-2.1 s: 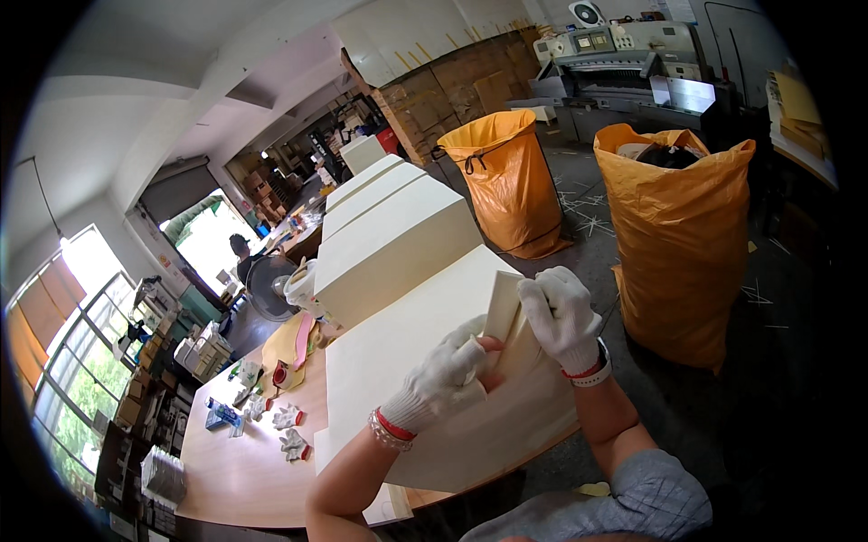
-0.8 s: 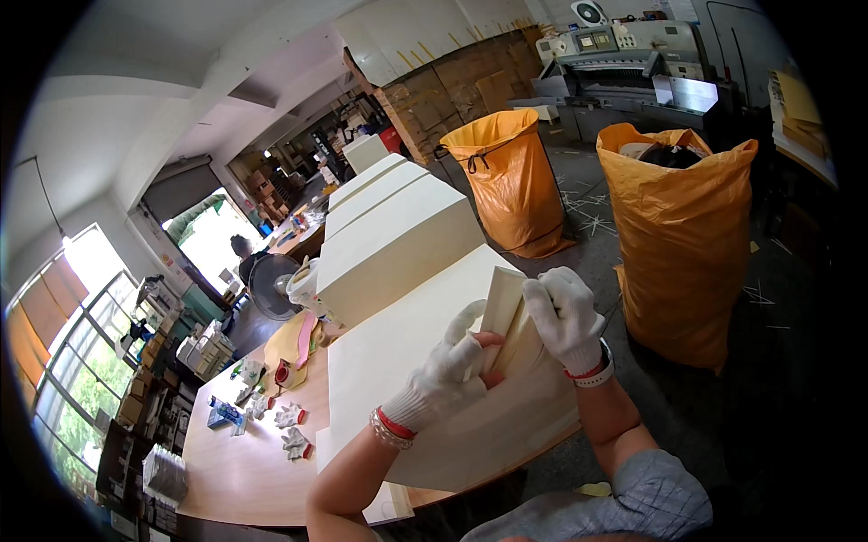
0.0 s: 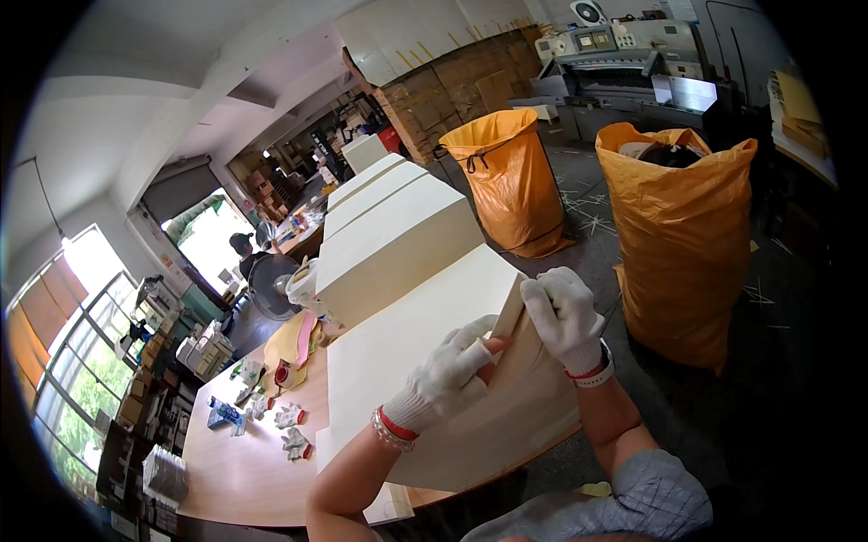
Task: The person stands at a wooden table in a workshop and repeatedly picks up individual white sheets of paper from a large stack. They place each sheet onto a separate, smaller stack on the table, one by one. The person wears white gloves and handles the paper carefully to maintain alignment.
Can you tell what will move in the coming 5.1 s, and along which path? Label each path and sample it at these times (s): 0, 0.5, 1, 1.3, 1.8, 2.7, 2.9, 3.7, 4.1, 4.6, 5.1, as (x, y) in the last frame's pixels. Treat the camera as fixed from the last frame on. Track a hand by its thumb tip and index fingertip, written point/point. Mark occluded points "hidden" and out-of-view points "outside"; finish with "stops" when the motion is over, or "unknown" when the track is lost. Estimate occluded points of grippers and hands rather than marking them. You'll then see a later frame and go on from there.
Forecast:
batch of white paper sheets: (422, 332) (421, 331) (421, 331) (422, 333) (423, 332) (424, 332) (424, 331) (423, 327) (419, 336) (227, 366) (230, 422)
left hand: (486, 382)/(500, 348) (492, 377)/(500, 345) (484, 373)/(496, 350) (494, 377)/(490, 358) (497, 378)/(481, 364) (492, 375)/(498, 348) (484, 372)/(501, 349) (491, 370)/(487, 335) (436, 333)/(433, 292) (192, 388)/(162, 376) (251, 446)/(218, 450)
right hand: (527, 287)/(529, 297) (530, 287)/(533, 298) (528, 291)/(530, 296) (530, 284)/(536, 298) (530, 284)/(537, 301) (533, 285)/(543, 301) (529, 288)/(539, 302) (506, 364)/(499, 353) (502, 355)/(497, 337) (364, 469)/(351, 453) (342, 497)/(319, 457)

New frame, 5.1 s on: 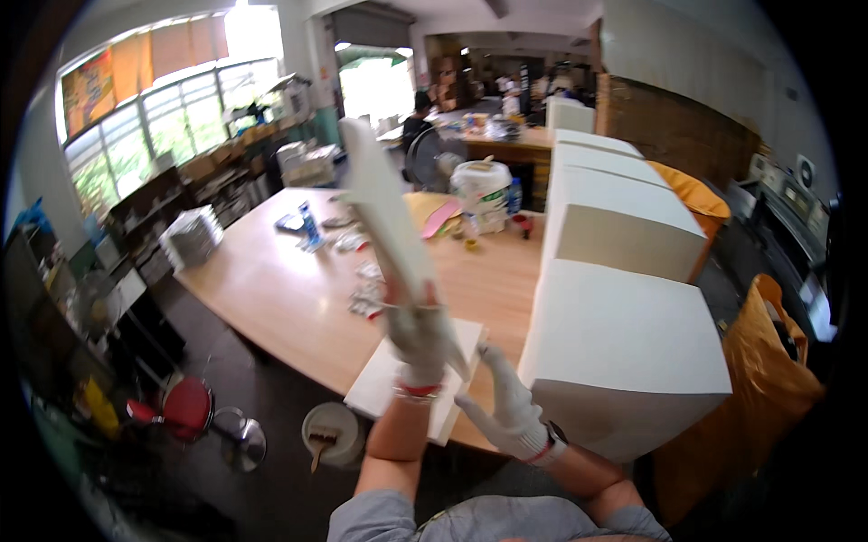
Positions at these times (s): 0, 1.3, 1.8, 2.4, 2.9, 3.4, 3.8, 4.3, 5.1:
batch of white paper sheets: (400, 244) (426, 372) (425, 371) (434, 414) stops
batch of white paper sheets: (624, 328) (624, 328) (624, 328) (624, 328) (598, 312) (591, 305) stops
left hand: (417, 286)/(377, 264) (361, 413)/(360, 402) (354, 410)/(355, 397) (599, 370)/(622, 349) (667, 375)/(673, 370) (664, 383)/(675, 368) (656, 382)/(681, 359) (661, 378)/(687, 358) (666, 379)/(696, 359)
right hand: (461, 398)/(488, 347) (441, 448)/(451, 420) (446, 451)/(455, 425) (718, 383)/(720, 383) (708, 342)/(716, 346) (721, 349)/(734, 335) (724, 348)/(735, 335) (717, 352)/(733, 337) (723, 347)/(741, 333)

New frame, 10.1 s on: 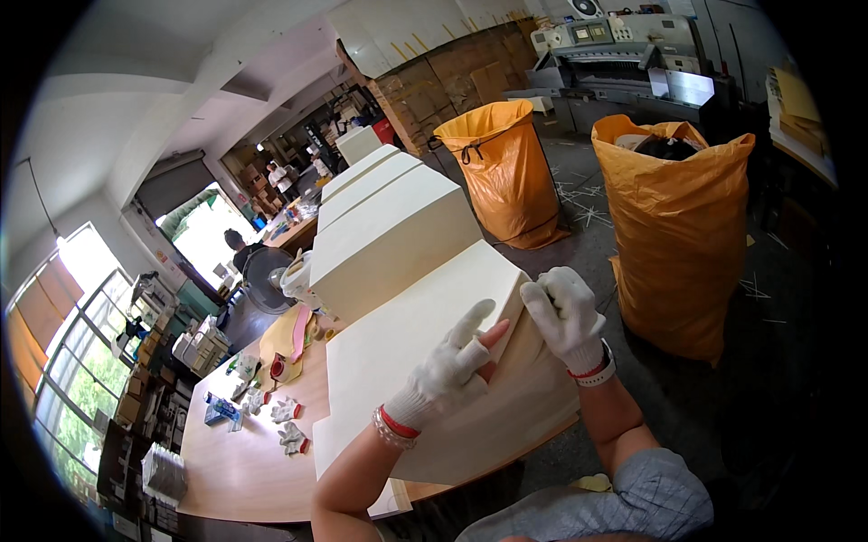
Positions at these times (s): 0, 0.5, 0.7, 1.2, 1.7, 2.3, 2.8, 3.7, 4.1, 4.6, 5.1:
batch of white paper sheets: (419, 329) (418, 329) (418, 329) (421, 328) (421, 327) (413, 325) (413, 331) (202, 424) (297, 423) (355, 461) (353, 465)
left hand: (485, 373)/(494, 350) (491, 374)/(496, 346) (481, 372)/(503, 336) (489, 377)/(498, 344) (484, 374)/(499, 351) (489, 367)/(499, 329) (424, 340)/(418, 293) (211, 431)/(189, 427) (330, 420)/(300, 410) (344, 520)/(336, 509) (342, 518)/(338, 516)
right hand: (529, 292)/(530, 291) (531, 287)/(535, 295) (528, 291)/(532, 296) (532, 286)/(534, 295) (532, 283)/(540, 298) (529, 329)/(524, 316) (509, 350)/(502, 335) (351, 488)/(330, 459) (373, 478)/(374, 456) (408, 507)/(404, 481) (411, 508)/(403, 490)

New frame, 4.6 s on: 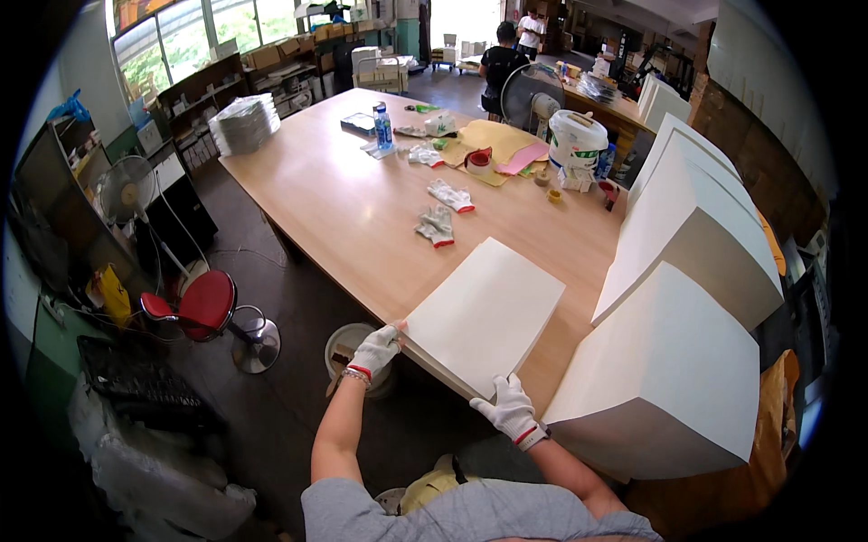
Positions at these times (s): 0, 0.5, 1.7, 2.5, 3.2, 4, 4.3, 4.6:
batch of white paper sheets: (484, 314) (477, 313) (683, 381) stops
batch of white paper sheets: (671, 346) (671, 346) (671, 346) (663, 313) stops
left hand: (398, 341)/(403, 324) (399, 338)/(396, 330) (677, 405)/(709, 391) (711, 424)/(719, 419) (710, 421)/(735, 416) (710, 425)/(733, 415) stops
right hand: (476, 400)/(499, 377) (475, 402)/(491, 383) (739, 445)/(743, 443) (761, 416)/(772, 409) (759, 419)/(772, 411) stops

